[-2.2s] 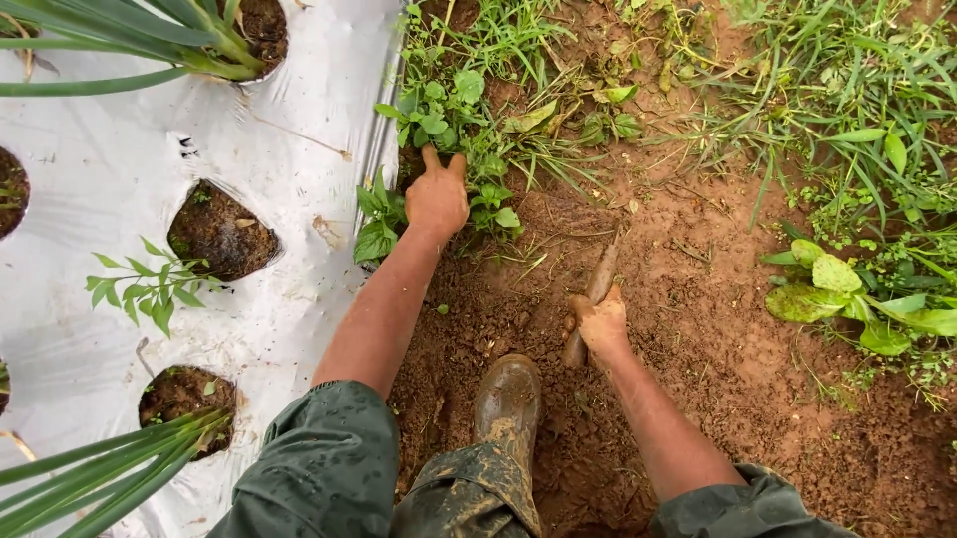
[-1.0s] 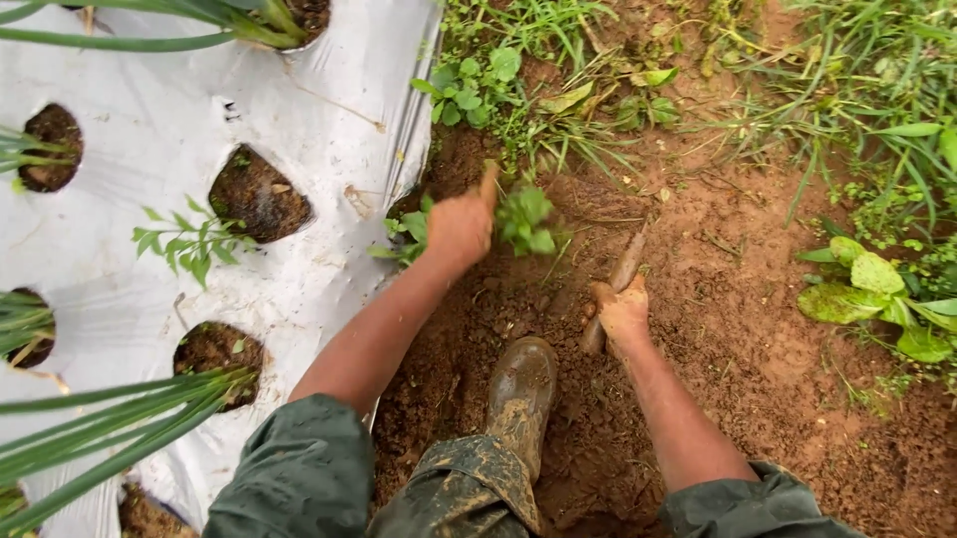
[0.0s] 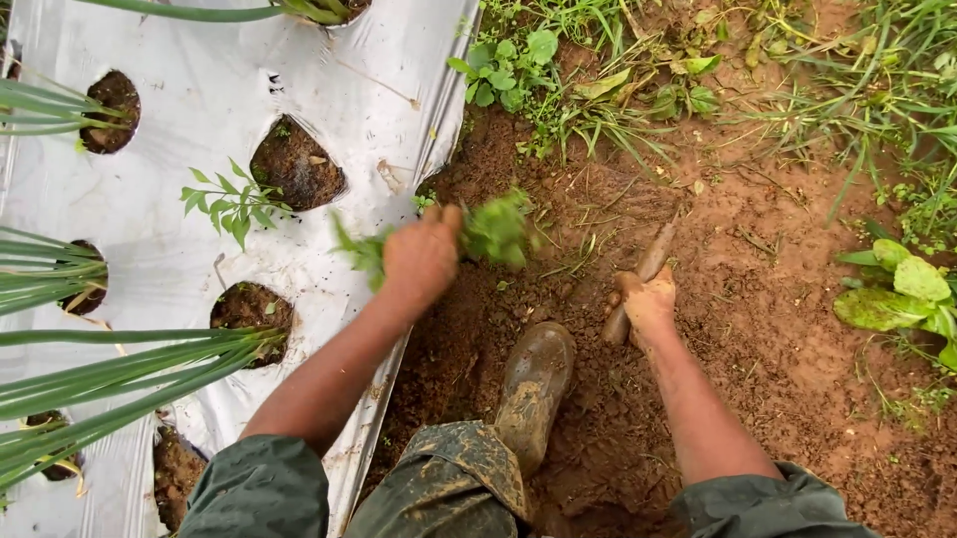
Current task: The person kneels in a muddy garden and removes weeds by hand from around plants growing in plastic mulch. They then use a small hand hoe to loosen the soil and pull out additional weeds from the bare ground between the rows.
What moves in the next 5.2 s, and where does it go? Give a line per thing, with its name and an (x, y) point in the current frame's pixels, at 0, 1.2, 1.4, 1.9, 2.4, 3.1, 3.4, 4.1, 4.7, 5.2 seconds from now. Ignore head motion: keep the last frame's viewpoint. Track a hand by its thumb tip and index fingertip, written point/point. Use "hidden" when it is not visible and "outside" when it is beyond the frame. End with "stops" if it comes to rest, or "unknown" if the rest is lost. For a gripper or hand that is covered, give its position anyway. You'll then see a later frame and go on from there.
small hand hoe with wooden handle: (655, 254) (630, 208) (631, 202) (661, 121) (659, 193) (622, 280) (711, 286) (695, 291) (669, 191) (637, 137)
bunch of leafy green weeds: (446, 239) (506, 234) (505, 224) (494, 221) (502, 219) (546, 243) (524, 221) (516, 260) (511, 215) (495, 224)
left hand: (443, 241)/(444, 235) (510, 237)/(513, 232) (499, 223)/(501, 215) (493, 224)/(496, 214) (495, 226)/(498, 214) (550, 251)/(562, 236) (518, 234)/(516, 226) (511, 278)/(522, 260) (525, 213)/(528, 210) (503, 230)/(503, 227)
right hand: (624, 279)/(641, 269) (592, 218)/(613, 215) (593, 217)/(613, 209) (605, 132)/(638, 126) (643, 235)/(647, 213) (603, 311)/(611, 297) (664, 307)/(685, 298) (657, 307)/(673, 299) (623, 210)/(643, 206) (599, 157)/(616, 149)

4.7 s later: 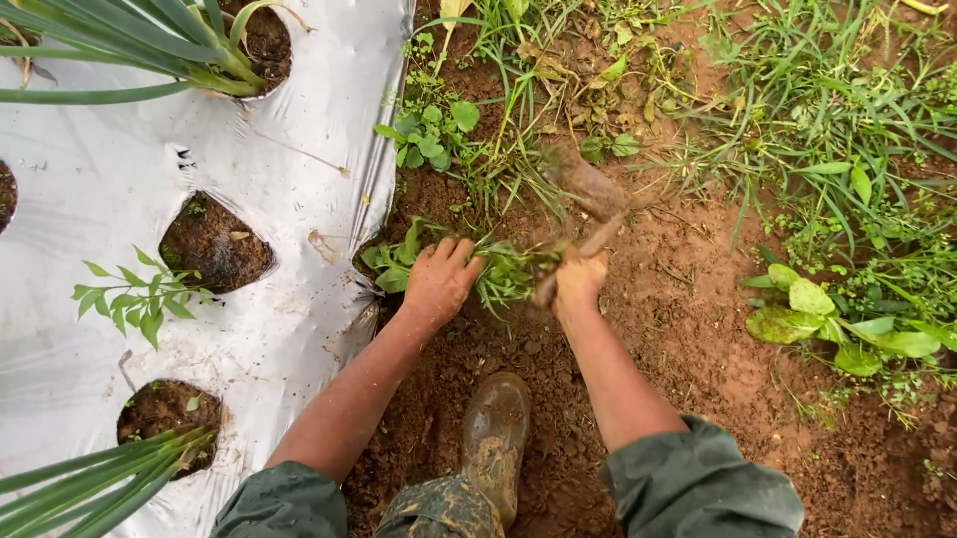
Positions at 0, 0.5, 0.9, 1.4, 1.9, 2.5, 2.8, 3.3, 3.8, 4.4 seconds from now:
small hand hoe with wooden handle: (600, 236) (566, 189) (554, 207) (558, 222) (567, 203) (553, 221) (580, 197) (577, 226) (567, 230) (601, 241)
bunch of leafy green weeds: (456, 269) (439, 277) (436, 278) (436, 277) (439, 275) (437, 279) (442, 277) (439, 278) (440, 273) (450, 302)
left hand: (469, 266)/(472, 263) (449, 284)/(449, 280) (449, 282)/(449, 279) (448, 284)/(449, 278) (450, 284)/(449, 280) (449, 286)/(450, 280) (449, 286)/(450, 282) (449, 285)/(452, 281) (447, 285)/(453, 280) (458, 314)/(468, 307)
right hand: (562, 256)/(578, 250) (534, 209)/(548, 200) (526, 227)/(536, 221) (534, 253)/(537, 232) (544, 223)/(549, 216) (542, 206)/(551, 205) (551, 212)/(574, 202) (551, 255)/(563, 228) (537, 264)/(548, 247) (561, 273)/(580, 256)

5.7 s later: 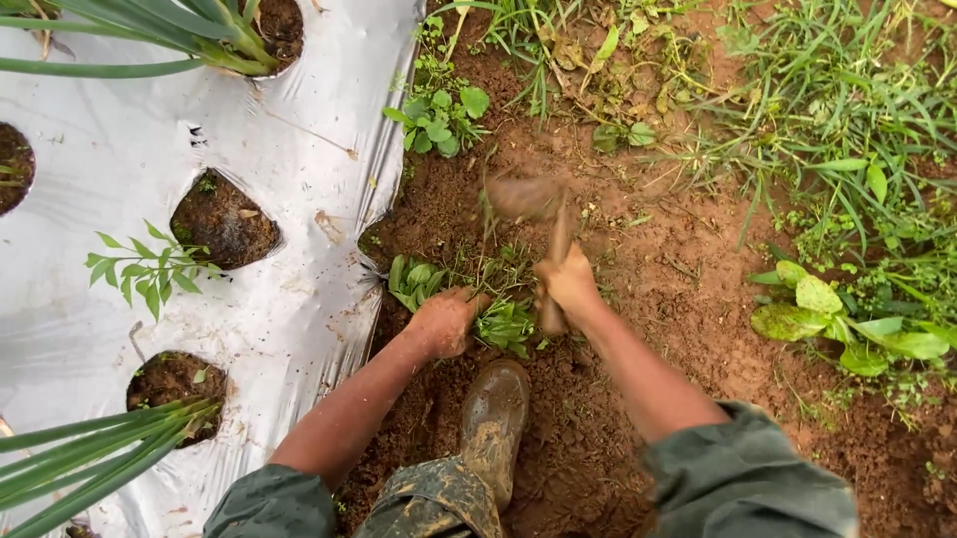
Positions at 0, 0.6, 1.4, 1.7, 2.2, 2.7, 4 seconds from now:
small hand hoe with wooden handle: (561, 239) (661, 311) (674, 349) (675, 350) (680, 354) (687, 358) (679, 352)
bunch of leafy green weeds: (464, 302) (497, 277) (478, 249) (478, 216) (464, 242) (556, 283) (485, 244)
left hand: (463, 338)/(483, 304) (501, 286)/(528, 256) (468, 258)/(477, 242) (477, 231)/(486, 218) (470, 257)/(474, 248) (541, 293)/(575, 288) (505, 260)/(490, 241)
right hand: (540, 270)/(552, 256) (620, 333)/(638, 324) (635, 368)/(652, 361) (637, 370)/(654, 362) (642, 360)/(660, 357) (646, 367)/(666, 364) (638, 367)/(656, 357)

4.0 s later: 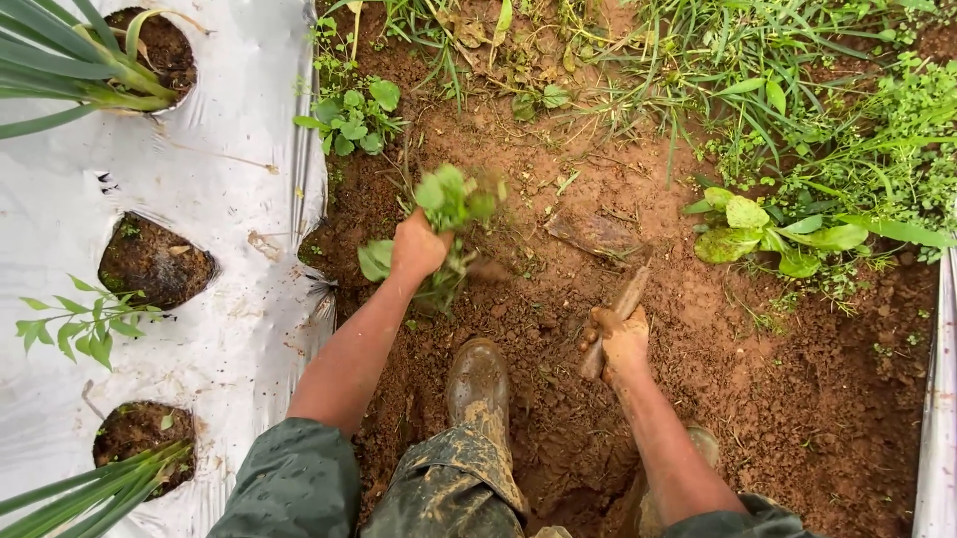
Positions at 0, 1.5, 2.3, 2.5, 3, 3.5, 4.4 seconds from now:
small hand hoe with wooden handle: (632, 291) (575, 295) (658, 308) (679, 316) (708, 343) (701, 336) (659, 313)
bunch of leafy green weeds: (434, 232) (429, 234) (486, 226) (496, 240) (514, 233) (482, 213) (404, 168)
left hand: (456, 243)/(439, 228) (419, 239)/(415, 235) (496, 245)/(502, 213) (506, 257)/(518, 242) (539, 256)/(540, 218) (481, 226)/(484, 209) (424, 188)/(406, 176)
right hand: (598, 314)/(613, 301) (569, 322)/(591, 294) (612, 332)/(634, 327) (641, 351)/(657, 351) (659, 346)/(677, 348) (656, 338)/(671, 345) (610, 325)/(634, 331)

